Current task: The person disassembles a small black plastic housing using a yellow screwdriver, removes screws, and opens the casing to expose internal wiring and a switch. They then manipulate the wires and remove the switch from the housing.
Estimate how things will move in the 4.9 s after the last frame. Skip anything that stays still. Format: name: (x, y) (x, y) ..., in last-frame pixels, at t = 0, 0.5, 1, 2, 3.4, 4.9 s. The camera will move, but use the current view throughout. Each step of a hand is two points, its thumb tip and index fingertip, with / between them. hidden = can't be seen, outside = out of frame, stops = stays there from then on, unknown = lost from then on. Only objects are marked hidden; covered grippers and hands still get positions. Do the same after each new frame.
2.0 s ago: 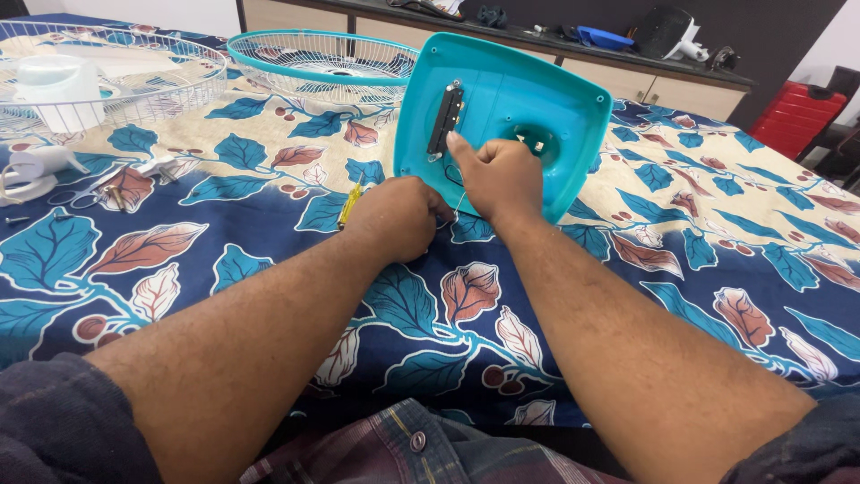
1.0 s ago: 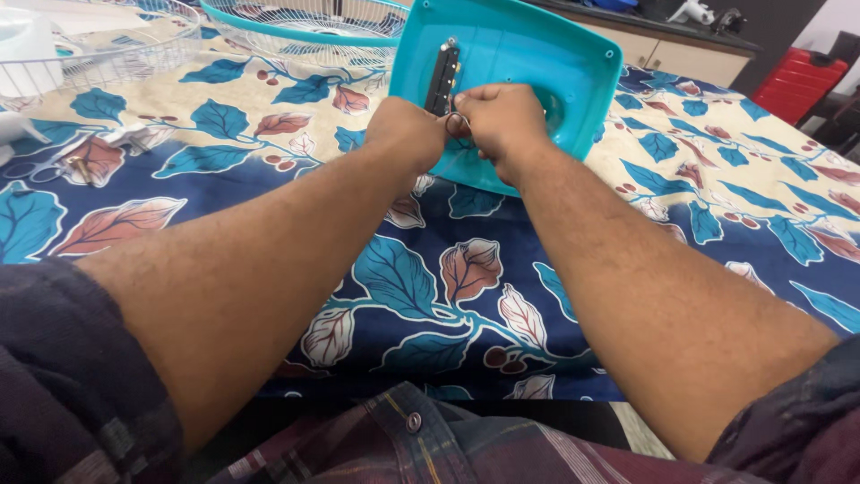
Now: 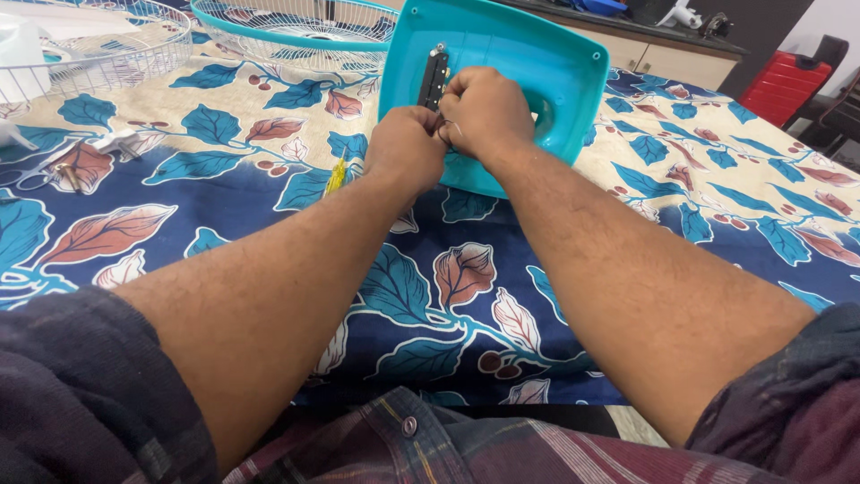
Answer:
gray cable with colored wires: (445, 132) (456, 155) (507, 138) (462, 163) (463, 173) (471, 154)
left hand: (456, 130)/(442, 135) (461, 152)/(438, 150) (416, 156)/(417, 140) (439, 149)/(439, 120) (447, 154)/(448, 125) (413, 136)/(382, 117)
right hand: (448, 104)/(451, 99) (463, 106)/(467, 98) (445, 174)/(452, 153) (442, 113)/(443, 110) (443, 111)/(447, 108) (444, 172)/(450, 185)

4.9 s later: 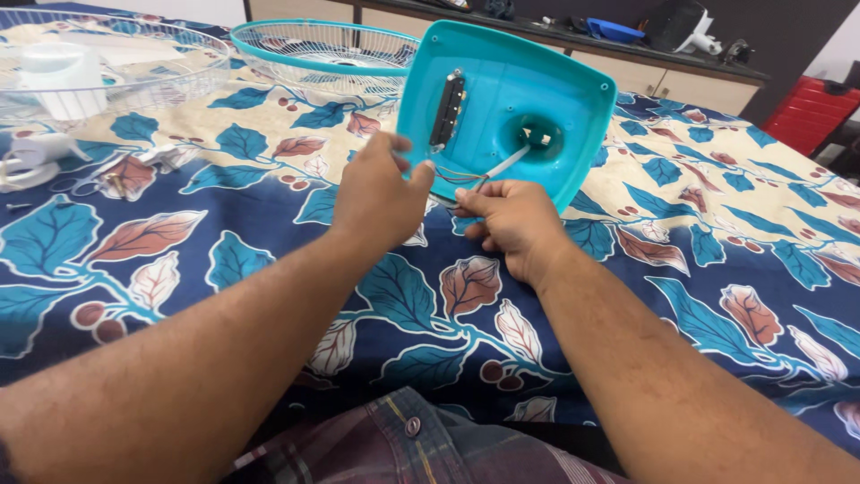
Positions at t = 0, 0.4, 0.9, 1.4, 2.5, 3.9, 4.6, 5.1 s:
gray cable with colored wires: (485, 176) (489, 183) (498, 183) (489, 186) (495, 183) (505, 179) (517, 178) (509, 178)
left hand: (431, 159)/(403, 141) (444, 219)/(431, 232) (440, 233)/(423, 238) (432, 201)/(421, 202) (434, 197)/(413, 137) (462, 191)/(454, 204) (445, 188)/(443, 194) (460, 201)/(458, 199)
right hand: (459, 193)/(464, 205) (460, 196)/(474, 207) (474, 196)/(483, 201) (469, 203)/(479, 204) (468, 203)/(483, 200) (482, 182)/(485, 199) (494, 175)/(495, 194) (487, 176)/(487, 197)

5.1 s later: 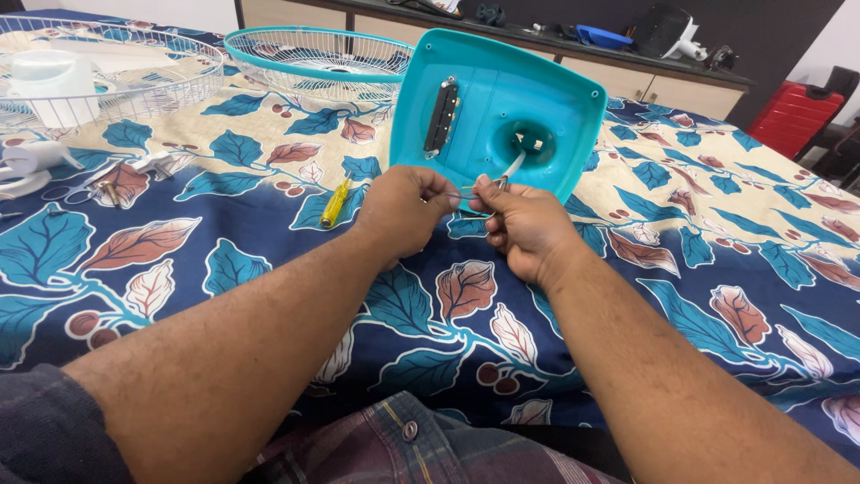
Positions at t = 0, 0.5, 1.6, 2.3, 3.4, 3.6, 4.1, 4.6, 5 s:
gray cable with colored wires: (503, 179) (518, 179) (498, 178) (498, 178) (492, 173) (488, 168) (501, 170) (497, 173) (514, 171)
left hand: (455, 202)/(453, 200) (443, 188)/(440, 192) (452, 186)/(447, 196) (439, 149)/(428, 186) (447, 167)/(438, 209) (442, 168)/(435, 210) (467, 187)/(454, 198) (458, 185)/(452, 204) (460, 181)/(449, 205)

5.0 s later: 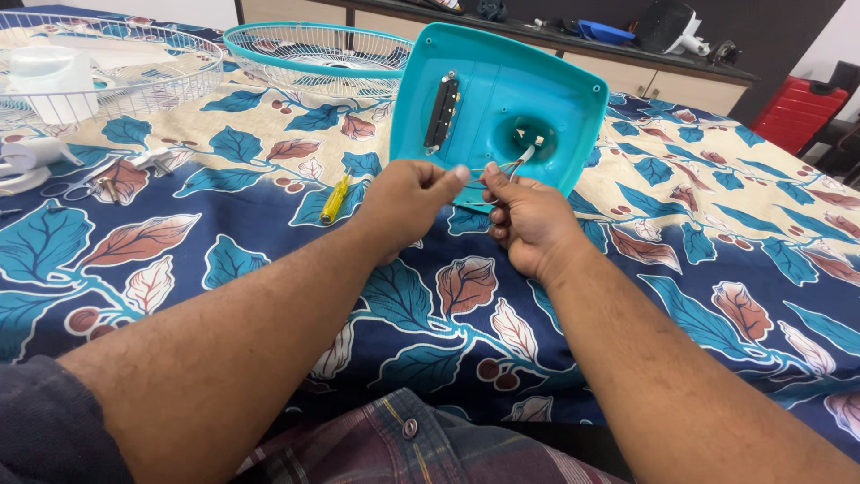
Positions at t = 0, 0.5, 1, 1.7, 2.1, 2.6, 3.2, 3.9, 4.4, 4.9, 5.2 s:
gray cable with colored wires: (515, 167) (518, 169) (521, 169) (525, 171) (528, 172) (530, 174) (534, 172) (529, 175) (542, 183) stops
left hand: (460, 177)/(448, 202) (454, 183)/(444, 195) (452, 184)/(447, 185) (470, 195)/(454, 201) (449, 185)/(444, 197) (443, 177)/(437, 189) (465, 191)/(455, 205) (445, 181)/(439, 193) (444, 196)/(436, 196) (340, 119)/(342, 112) (273, 157)/(262, 157)
right hand: (492, 164)/(488, 182) (493, 166)/(489, 185) (495, 165)/(492, 184) (493, 170)/(492, 186) (495, 167)/(495, 189) (497, 167)/(497, 188) (501, 166)/(498, 187) (502, 166)/(491, 190) (543, 222)/(602, 193) (387, 187)/(395, 167) (320, 225)/(321, 193)

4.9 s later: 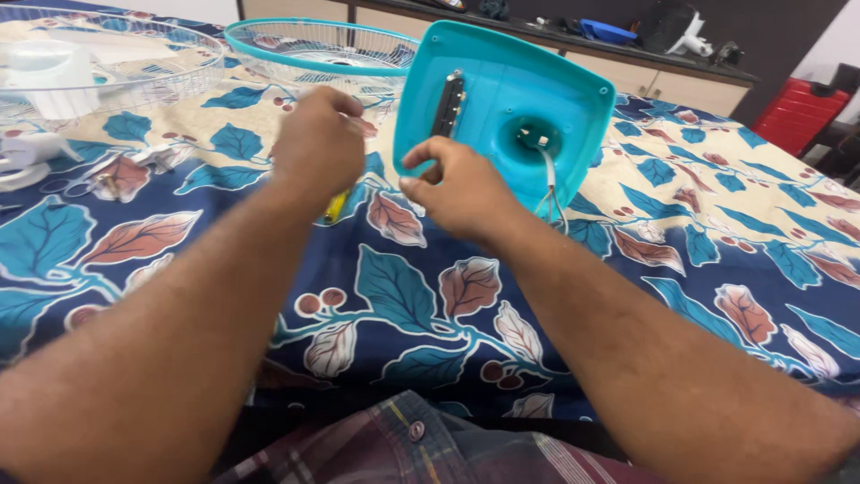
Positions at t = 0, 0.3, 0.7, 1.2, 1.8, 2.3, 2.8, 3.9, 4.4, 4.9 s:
teal plastic fan base: (505, 120) (505, 120) (505, 120) (505, 120) (505, 120) (505, 120) (505, 120) (508, 133) (534, 148) (546, 142)
yellow screwdriver: (337, 206) (346, 206) (358, 164) (435, 123) (440, 121) (440, 113) (431, 97) (422, 60) (453, 129) (510, 152)
left hand: (356, 120)/(357, 113) (288, 156)/(277, 156) (272, 163)/(260, 163) (421, 169)/(414, 136) (422, 177)/(417, 135) (429, 151)/(424, 113) (420, 121)/(422, 96) (392, 60)/(390, 60) (414, 117)/(419, 154) (490, 169)/(468, 189)
right hand: (401, 189)/(409, 168) (334, 225)/(336, 193) (368, 188)/(381, 169) (441, 123)/(427, 127) (441, 117)/(430, 121) (444, 105)/(424, 117) (552, 114)/(642, 89) (564, 171)/(579, 141) (597, 167)/(658, 118) (501, 149)/(478, 159)

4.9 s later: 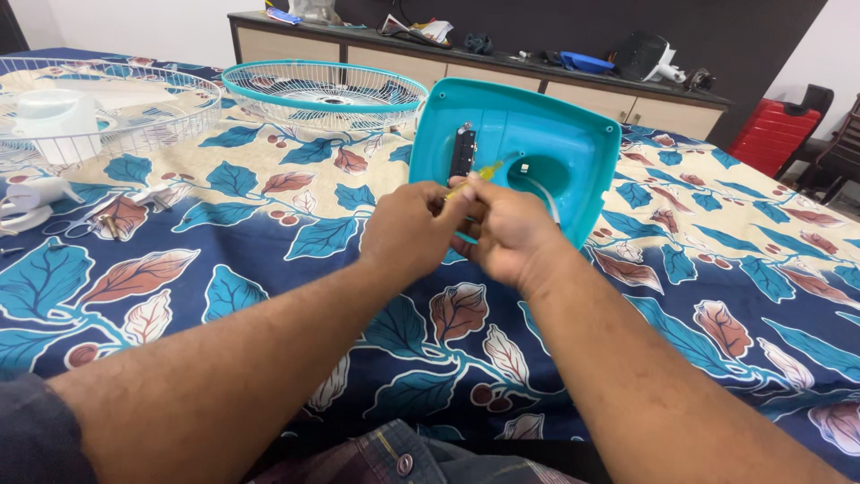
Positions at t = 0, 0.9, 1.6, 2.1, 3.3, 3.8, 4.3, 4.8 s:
teal plastic fan base: (515, 165) (506, 171) (505, 172) (504, 172) (501, 163) stops
yellow screwdriver: (480, 177) (472, 155) (477, 156) (473, 145) (441, 162) (437, 161) (440, 150) (448, 150)
left hand: (463, 193)/(445, 212) (411, 206)/(416, 190) (409, 208)/(414, 190) (408, 210)/(414, 187) (439, 187)/(401, 160) (434, 184)/(400, 156) (440, 176)/(392, 124) (422, 130)/(413, 99)
right hand: (473, 173)/(453, 183) (467, 176)/(477, 146) (481, 168)/(480, 163) (472, 131)/(458, 127) (455, 131)/(437, 153) (445, 137)/(436, 157) (450, 137)/(432, 144) (458, 123)/(446, 150)

